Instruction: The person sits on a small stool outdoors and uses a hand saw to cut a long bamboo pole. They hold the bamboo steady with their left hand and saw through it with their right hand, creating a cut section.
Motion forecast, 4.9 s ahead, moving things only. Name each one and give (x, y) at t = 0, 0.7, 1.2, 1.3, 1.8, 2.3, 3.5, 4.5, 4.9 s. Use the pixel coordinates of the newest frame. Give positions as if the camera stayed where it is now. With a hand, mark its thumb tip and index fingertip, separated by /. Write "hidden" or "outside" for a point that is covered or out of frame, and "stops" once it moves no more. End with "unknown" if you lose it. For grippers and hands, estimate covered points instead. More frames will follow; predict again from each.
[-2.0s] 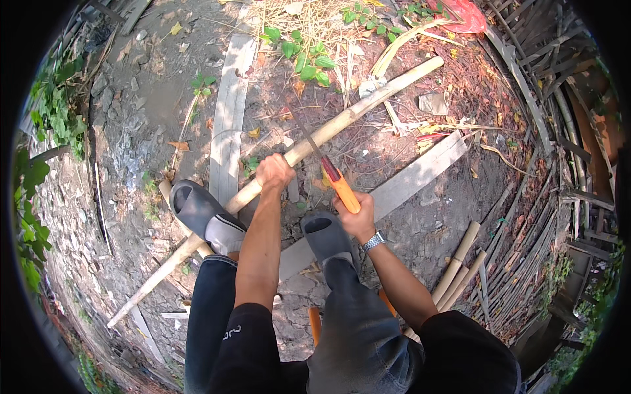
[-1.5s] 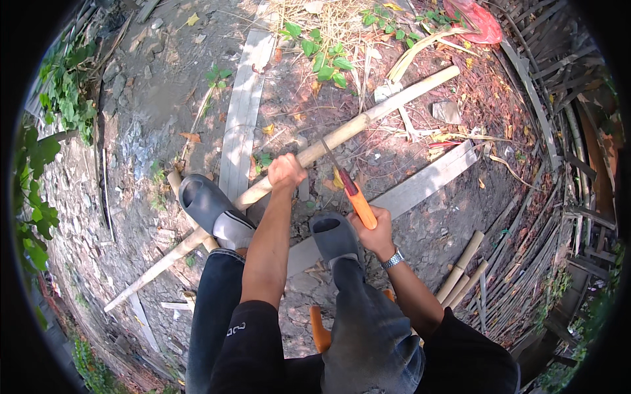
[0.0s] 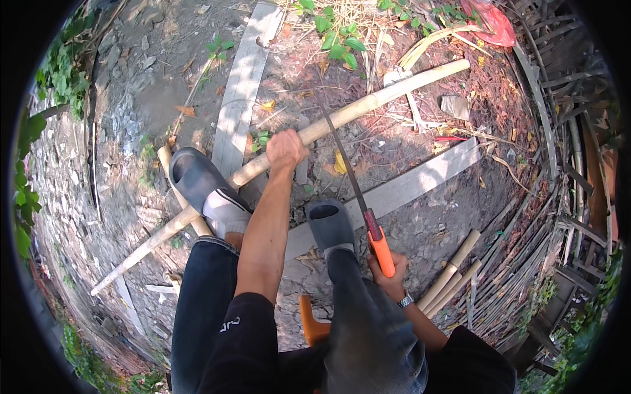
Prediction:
hand saw with orange handle: (361, 200) (355, 198) (403, 94) (417, 114) (372, 168) (353, 164) (328, 114) (351, 161) (366, 202)
long bamboo pole: (284, 149) (280, 149) (288, 141) (287, 143) (285, 127) (277, 132) (267, 142) stops
left hand: (297, 148)/(292, 145) (289, 146)/(285, 142) (293, 146)/(287, 142) (293, 145)/(288, 139) (293, 136)/(282, 121) (292, 130)/(280, 126) (291, 133)/(286, 132) stops
right hand: (369, 249)/(369, 252) (366, 244)/(366, 248) (417, 188)/(423, 174) (425, 213)/(434, 209) (380, 227)/(382, 224) (365, 216)/(365, 215) (348, 154)/(348, 156) (366, 208)/(369, 214) (380, 248)/(384, 255)

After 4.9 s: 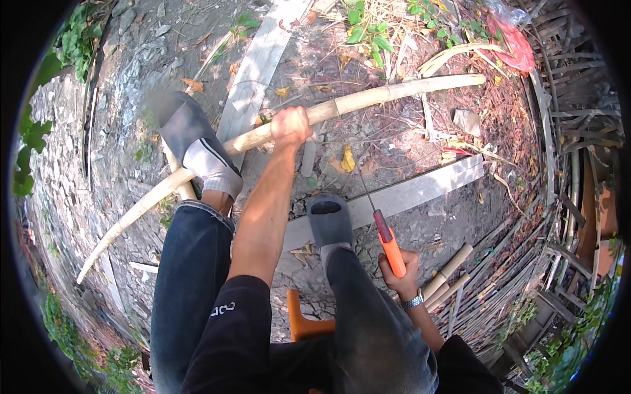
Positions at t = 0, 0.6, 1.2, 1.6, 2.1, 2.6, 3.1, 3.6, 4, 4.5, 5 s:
hand saw with orange handle: (373, 205) (380, 201) (375, 197) (362, 172) (342, 78) (358, 142) (369, 171) (370, 198) (366, 160) (342, 122) (346, 115)
long bamboo pole: (277, 129) (279, 128) (284, 123) (285, 122) (280, 127) (280, 127) (284, 126) (288, 123) (287, 124) (289, 119) (293, 119)
right hand: (380, 252)/(384, 260) (389, 253)/(387, 255) (382, 251)/(382, 254) (369, 223)/(369, 224) (359, 131)/(359, 132) (369, 197)/(369, 196) (377, 220)/(378, 225) (376, 248)/(376, 251) (378, 215)/(377, 212) (357, 179)/(358, 182) (356, 171)/(360, 175)

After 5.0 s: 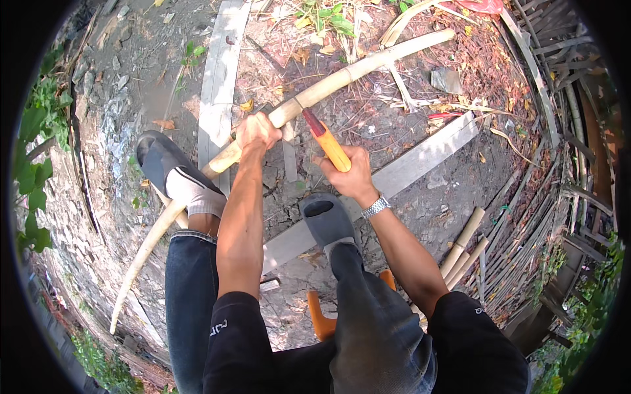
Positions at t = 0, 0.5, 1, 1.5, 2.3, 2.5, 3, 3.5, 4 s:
hand saw with orange handle: (305, 112) (300, 110) (316, 123) (324, 141) (312, 122) (354, 118) (364, 130) (352, 144) (343, 168)
long bamboo pole: (260, 129) (259, 130) (262, 127) (254, 138) (251, 142) (250, 140) (249, 141) (254, 138) (258, 136)
right hand: (331, 165)/(336, 169) (326, 160)/(331, 164) (340, 178)/(344, 181) (350, 199)/(350, 199) (341, 178)/(341, 171) (383, 189)/(383, 184) (382, 201)/(384, 203) (370, 208)/(371, 205) (364, 224)/(368, 228)

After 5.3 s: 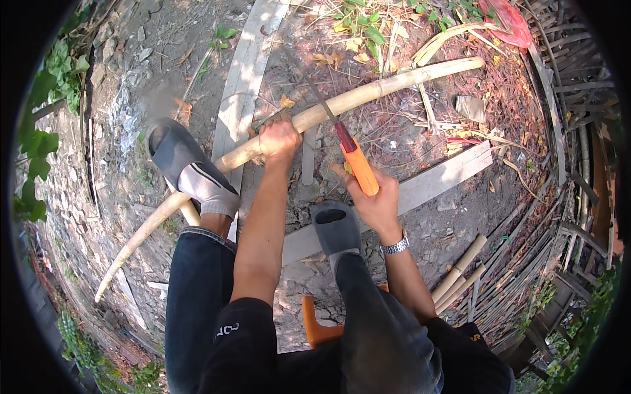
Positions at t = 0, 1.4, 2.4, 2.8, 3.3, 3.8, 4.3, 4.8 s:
hand saw with orange handle: (338, 126) (430, 211) (406, 210) (413, 247) (424, 259) (403, 225) (394, 220) (375, 210)
long bamboo pole: (279, 134) (282, 132) (282, 127) (302, 132) (307, 158) (265, 148) (282, 168) (286, 164)
left hand: (294, 127)/(287, 123) (286, 132)/(281, 124) (279, 133)/(277, 119) (290, 147)/(292, 132) (300, 176)/(297, 166) (284, 161)/(266, 130) (295, 179)/(290, 167) (310, 159)/(300, 149)
right hand: (349, 177)/(351, 170) (452, 292)/(448, 295) (428, 290)/(430, 291) (430, 316)/(433, 313) (435, 317)/(433, 309) (415, 299)/(420, 299) (409, 292)/(412, 292) (391, 273)/(392, 270)

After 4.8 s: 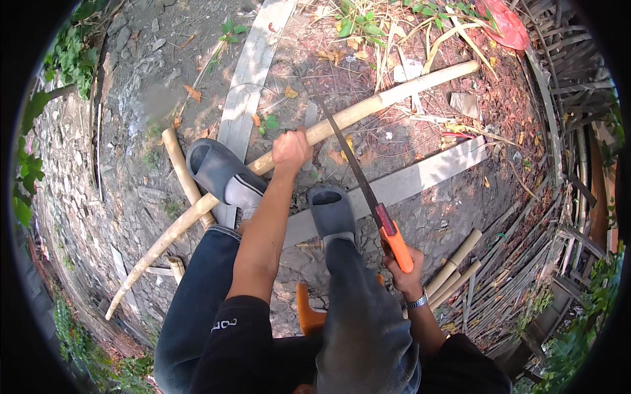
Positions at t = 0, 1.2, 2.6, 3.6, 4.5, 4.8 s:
hand saw with orange handle: (369, 194) (377, 195) (344, 143) (378, 213) (345, 140) (371, 209)
long bamboo pole: (286, 151) (283, 149) (285, 142) (282, 143) (286, 138) (289, 135)
left hand: (308, 147)/(299, 137) (305, 139)/(299, 135) (299, 139)/(293, 138) (301, 137)/(295, 133) stops
right hand: (384, 257)/(385, 253) (395, 254)/(395, 258) (360, 192)/(359, 189) (391, 259)/(390, 260) (361, 193)/(362, 195) (380, 256)/(380, 258)

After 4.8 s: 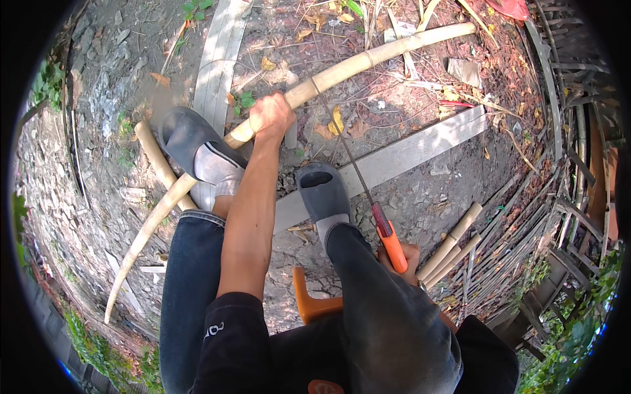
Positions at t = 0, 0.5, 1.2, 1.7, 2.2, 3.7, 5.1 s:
hand saw with orange handle: (366, 190) (371, 182) (364, 165) (337, 130) (331, 118) (367, 191) (342, 122)
long bamboo pole: (270, 114) (272, 117) (265, 117) (275, 141) (271, 133) (273, 128) (278, 125)
left hand: (283, 112)/(277, 108) (281, 112)/(275, 108) (280, 109)/(275, 109) (293, 131)/(288, 128) (287, 123)/(283, 122) (289, 127)/(282, 121) (296, 123)/(289, 117)
right hand: (379, 241)/(379, 243) (384, 230)/(383, 230) (376, 213)/(374, 213) (351, 176)/(349, 171) (350, 170)/(351, 163) (384, 249)/(385, 249) (361, 175)/(361, 174)

